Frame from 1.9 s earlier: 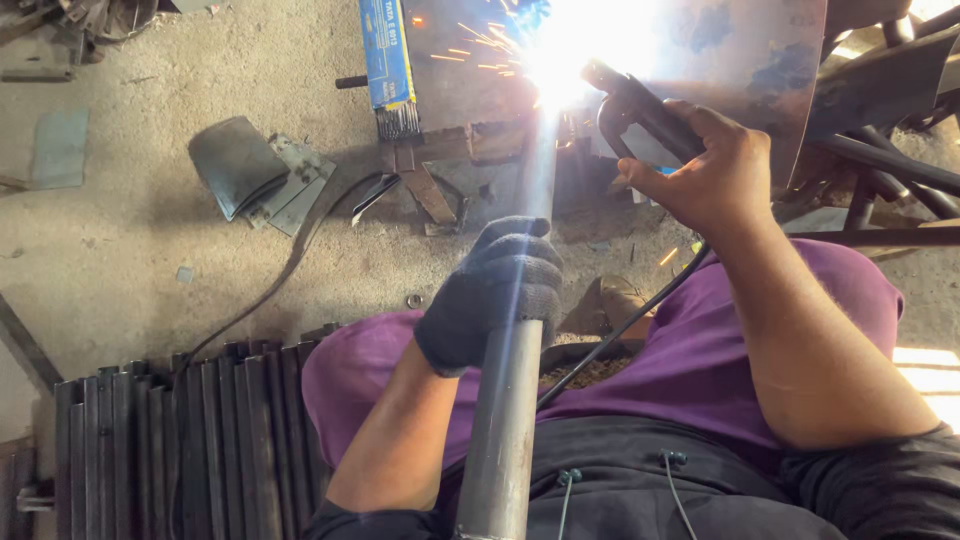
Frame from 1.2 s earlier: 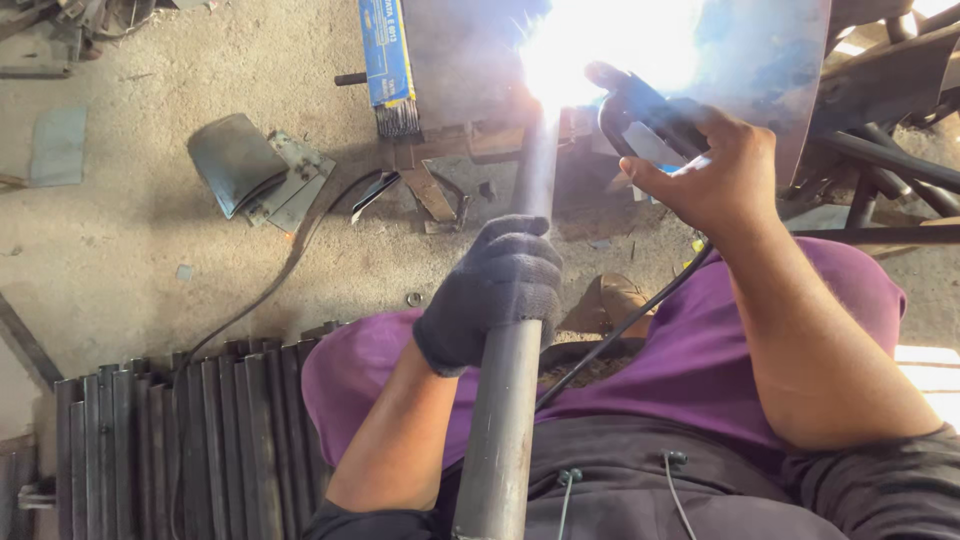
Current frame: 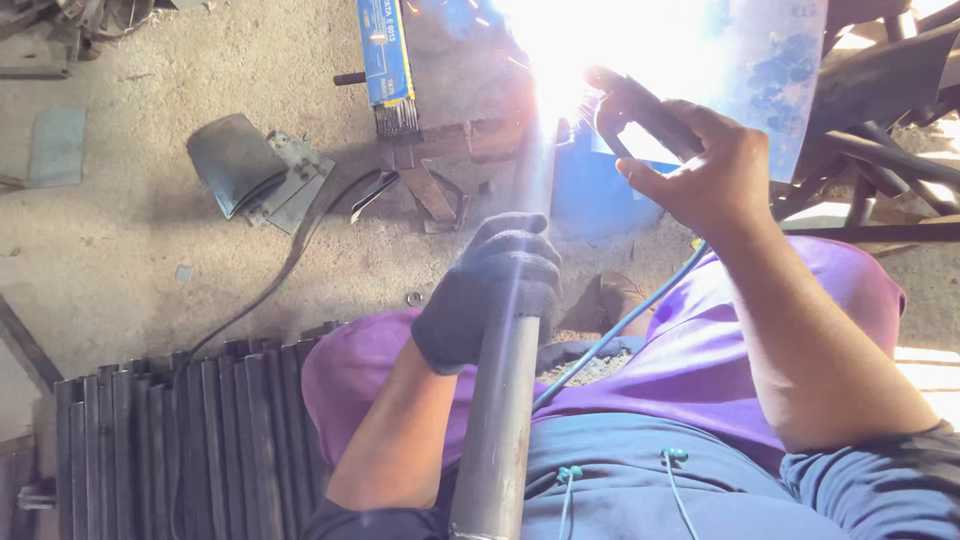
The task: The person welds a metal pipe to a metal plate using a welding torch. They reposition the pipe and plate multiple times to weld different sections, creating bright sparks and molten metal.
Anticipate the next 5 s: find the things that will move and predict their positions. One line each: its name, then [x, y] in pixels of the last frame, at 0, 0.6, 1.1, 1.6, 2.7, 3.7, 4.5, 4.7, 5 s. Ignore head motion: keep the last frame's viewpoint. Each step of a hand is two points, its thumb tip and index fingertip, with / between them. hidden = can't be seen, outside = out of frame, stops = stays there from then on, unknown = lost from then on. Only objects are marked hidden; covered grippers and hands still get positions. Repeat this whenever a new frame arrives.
metal pipe with welded plate: [533, 177] [535, 178] [533, 179] [536, 178] [435, 116] [448, 42] outside outside outside
black welding electrode holder with cable: [645, 117] [646, 117] [647, 104] [650, 120] [902, 316] [884, 368] [853, 314] stops
left hand: [555, 317]/[554, 307] [559, 323]/[557, 309] [561, 320]/[557, 309] [558, 320]/[558, 306] [348, 148]/[310, 128] [464, 40]/[425, 39] unknown
right hand: [631, 162]/[660, 105] [624, 158]/[665, 99] [626, 153]/[668, 92] [621, 163]/[665, 99] [922, 323]/[875, 307] [876, 332]/[866, 354] [870, 348]/[858, 362] [858, 340]/[848, 353] [866, 339]/[851, 348]

